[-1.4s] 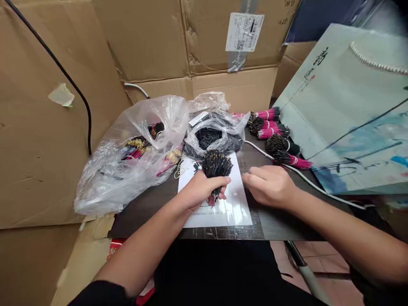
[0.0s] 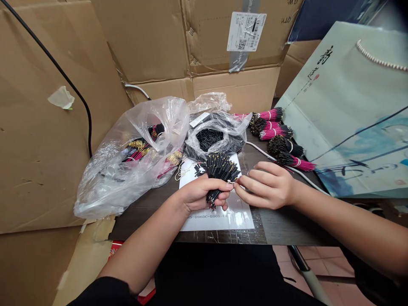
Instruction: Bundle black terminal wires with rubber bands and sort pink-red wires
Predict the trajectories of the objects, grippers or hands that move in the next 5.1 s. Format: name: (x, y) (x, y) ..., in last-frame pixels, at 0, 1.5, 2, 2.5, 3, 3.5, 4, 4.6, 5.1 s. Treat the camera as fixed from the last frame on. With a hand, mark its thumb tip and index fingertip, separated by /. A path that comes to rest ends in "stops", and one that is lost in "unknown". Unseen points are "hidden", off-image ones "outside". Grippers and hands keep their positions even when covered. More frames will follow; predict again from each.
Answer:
bundle of black terminal wires: (219, 173) (217, 175) (214, 177) (219, 180) (230, 200) (192, 181) (205, 176) (210, 181) (206, 178)
white rubber band: hidden (232, 194) (235, 202) (237, 210) (257, 212) (221, 196) (215, 185) (218, 195) (211, 188)
left hand: (235, 188)/(224, 194) (231, 188)/(222, 197) (228, 195)/(211, 202) (233, 200)/(228, 201) (239, 214)/(235, 209) (217, 173)/(222, 189) (205, 157)/(221, 169) (209, 171)/(224, 188) (223, 173)/(229, 180)
right hand: (240, 188)/(237, 188) (242, 210)/(239, 212) (256, 210)/(268, 217) (251, 221)/(245, 214) (261, 233)/(248, 215) (219, 216)/(234, 192) (211, 201)/(232, 163) (213, 200)/(247, 153) (213, 193)/(249, 155)

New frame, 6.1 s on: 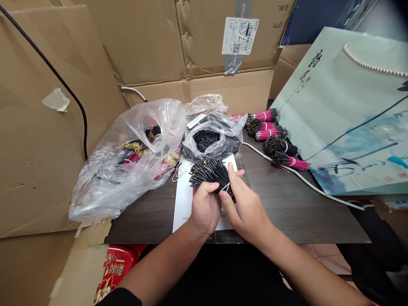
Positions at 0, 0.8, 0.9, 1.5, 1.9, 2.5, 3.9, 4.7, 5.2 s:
bundle of black terminal wires: (212, 176) (221, 179) (222, 179) (234, 181) (246, 174) (248, 174) (231, 190) (239, 181) (237, 177)
white rubber band: (225, 188) (235, 190) (235, 190) (245, 195) hidden hidden hidden (237, 197) hidden
left hand: (218, 180)/(236, 171) (196, 161)/(226, 159) (202, 161)/(227, 161) (223, 164)/(238, 168) (240, 177)/(235, 201) (225, 195)/(234, 187) (236, 159)/(242, 176) (249, 210)/(241, 150) (244, 198)/(242, 162)
right hand: (223, 192)/(228, 162) (227, 197)/(233, 169) (227, 197)/(233, 169) (221, 193)/(232, 166) (231, 184)/(238, 184) (232, 184)/(235, 186) (213, 200)/(219, 207) (224, 181)/(225, 188) (221, 183)/(223, 185)

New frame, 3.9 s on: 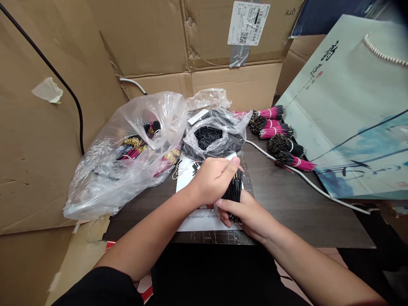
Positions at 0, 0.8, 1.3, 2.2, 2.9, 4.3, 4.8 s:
bundle of black terminal wires: (233, 191) (242, 182) (241, 178) (244, 184) (232, 183) (247, 170) (229, 170)
white rubber band: hidden (239, 199) hidden hidden hidden (240, 182) (224, 184)
left hand: (240, 159)/(246, 177) (253, 213)/(246, 150) (247, 200)/(247, 162) (243, 196)/(252, 172) (244, 195)/(247, 166) (249, 193)/(232, 172) (245, 188)/(235, 179)
right hand: (214, 201)/(220, 208) (226, 181)/(227, 188) (223, 183)/(225, 185) (223, 187)/(221, 176) (237, 177)/(225, 179) (264, 162)/(233, 164) (235, 184)/(261, 145)

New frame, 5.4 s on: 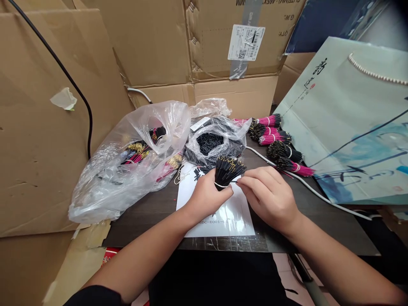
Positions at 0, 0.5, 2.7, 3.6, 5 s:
right hand: (243, 185)/(238, 183) (241, 182)/(244, 189) (243, 177)/(240, 169) (243, 176)/(242, 172) (242, 177)/(241, 168)

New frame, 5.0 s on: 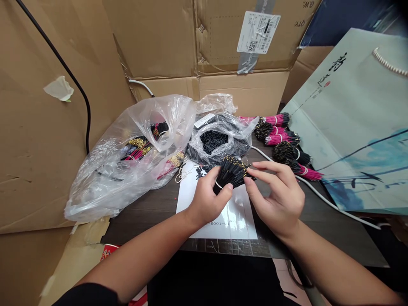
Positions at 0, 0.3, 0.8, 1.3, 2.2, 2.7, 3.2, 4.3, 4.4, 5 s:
right hand: (248, 179)/(249, 171) (246, 182)/(244, 171) (241, 184)/(246, 152) (241, 183)/(251, 153) (243, 183)/(238, 165) (243, 183)/(242, 167) (240, 178)/(240, 171) (241, 172)/(241, 173) (241, 173)/(241, 173) (240, 178)/(244, 179)

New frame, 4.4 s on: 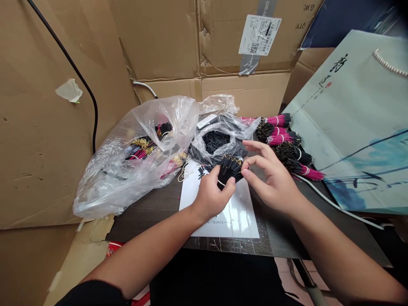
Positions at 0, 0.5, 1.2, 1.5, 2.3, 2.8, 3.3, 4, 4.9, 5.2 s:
bundle of black terminal wires: (229, 171) (230, 171) (234, 172) (234, 171) (238, 175) (239, 178) (247, 179) (248, 193) (243, 179) (244, 184)
white rubber band: (221, 183) (221, 183) (225, 184) (226, 184) (228, 186) (233, 180) (246, 179) (244, 192) (237, 178) (239, 185)
left hand: (233, 178)/(232, 175) (234, 180)/(233, 174) (241, 182)/(236, 180) (240, 182)/(237, 180) (245, 188)/(242, 177) (238, 188)/(233, 173) (249, 191)/(240, 173) (257, 208)/(253, 183) (235, 174)/(236, 169) (239, 183)/(242, 177)
right hand: (243, 172)/(243, 172) (242, 177)/(246, 178) (245, 180)/(238, 176) (247, 176)/(239, 171) (247, 179)/(251, 158) (252, 157)/(240, 156) (261, 162)/(257, 166) (261, 187)/(256, 185) (267, 182)/(264, 153) (270, 173)/(254, 158)

